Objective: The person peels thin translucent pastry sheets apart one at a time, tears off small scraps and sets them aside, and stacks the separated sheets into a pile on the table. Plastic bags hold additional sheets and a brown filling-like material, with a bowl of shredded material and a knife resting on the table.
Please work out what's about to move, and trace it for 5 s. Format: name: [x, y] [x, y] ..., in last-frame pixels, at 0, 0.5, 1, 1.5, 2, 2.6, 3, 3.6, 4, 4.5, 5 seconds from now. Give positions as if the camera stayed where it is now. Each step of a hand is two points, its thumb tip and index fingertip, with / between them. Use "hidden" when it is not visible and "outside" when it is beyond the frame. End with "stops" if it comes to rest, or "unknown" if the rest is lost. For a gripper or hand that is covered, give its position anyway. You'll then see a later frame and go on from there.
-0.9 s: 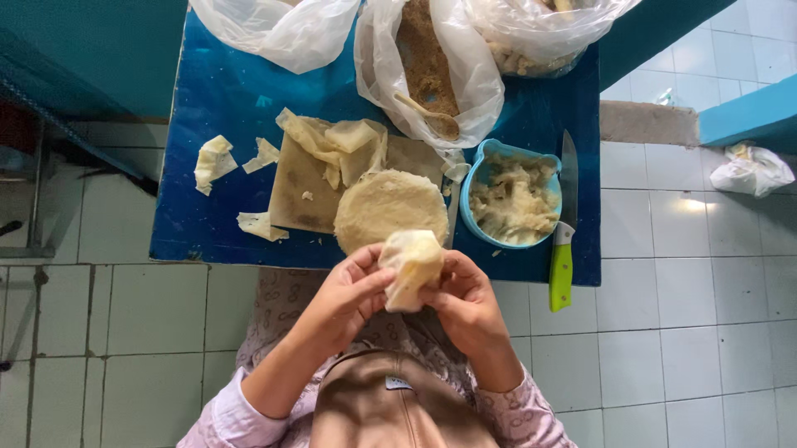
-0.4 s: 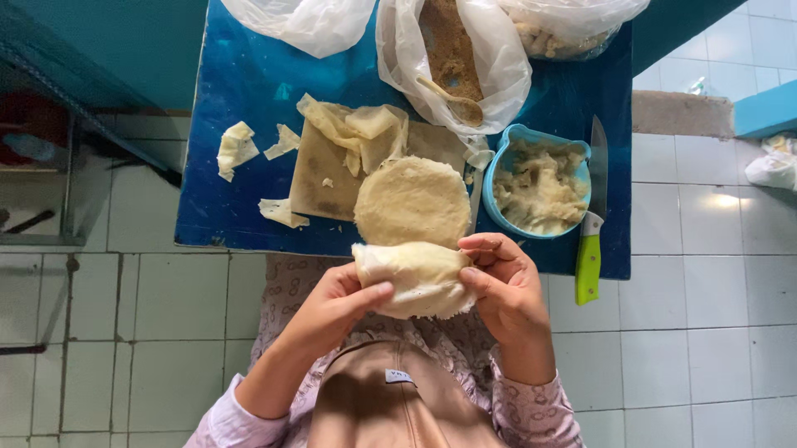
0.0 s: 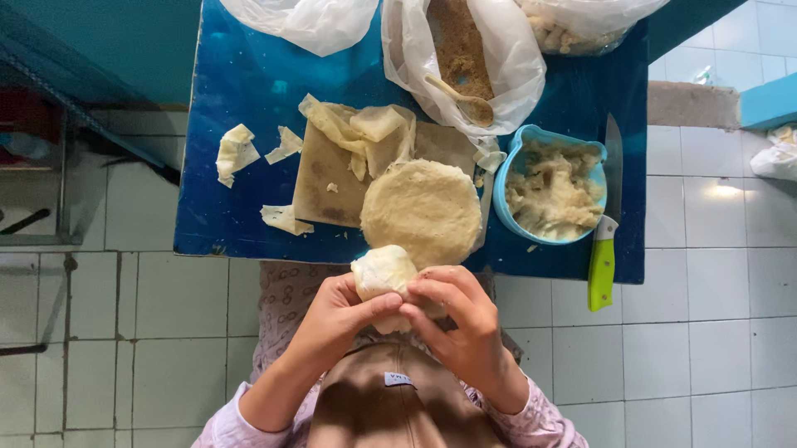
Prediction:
thin translucent pastry sheet: [385, 279] [383, 281] [385, 299] [389, 287] [387, 276] [393, 301] [381, 289] [397, 298] [387, 288] stops
left hand: [392, 299]/[404, 288] [388, 309]/[396, 300] [384, 318]/[385, 313] [383, 297]/[380, 286] [378, 294]/[377, 283] [376, 289]/[386, 292] [357, 279]/[371, 280] [380, 296]/[388, 295] [375, 290]/[382, 290] [371, 293]/[381, 291] [367, 283]/[377, 281]
right hand: [408, 305]/[416, 284] [412, 295]/[416, 275] [416, 287]/[409, 289] [407, 299]/[402, 297] [394, 309]/[399, 298] [404, 292]/[408, 281] [404, 303]/[403, 287] [415, 284]/[409, 281] [403, 293]/[402, 279] [407, 286]/[403, 282] [423, 272]/[417, 266]

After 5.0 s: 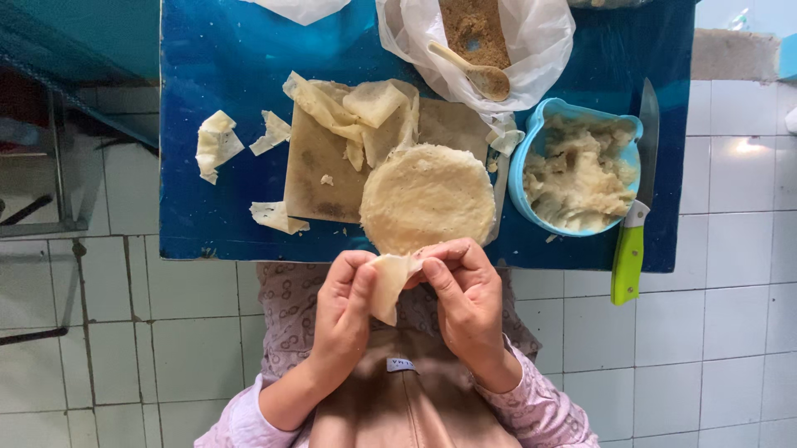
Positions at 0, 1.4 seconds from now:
right hand: [431, 263]/[425, 256] [418, 281]/[419, 271]

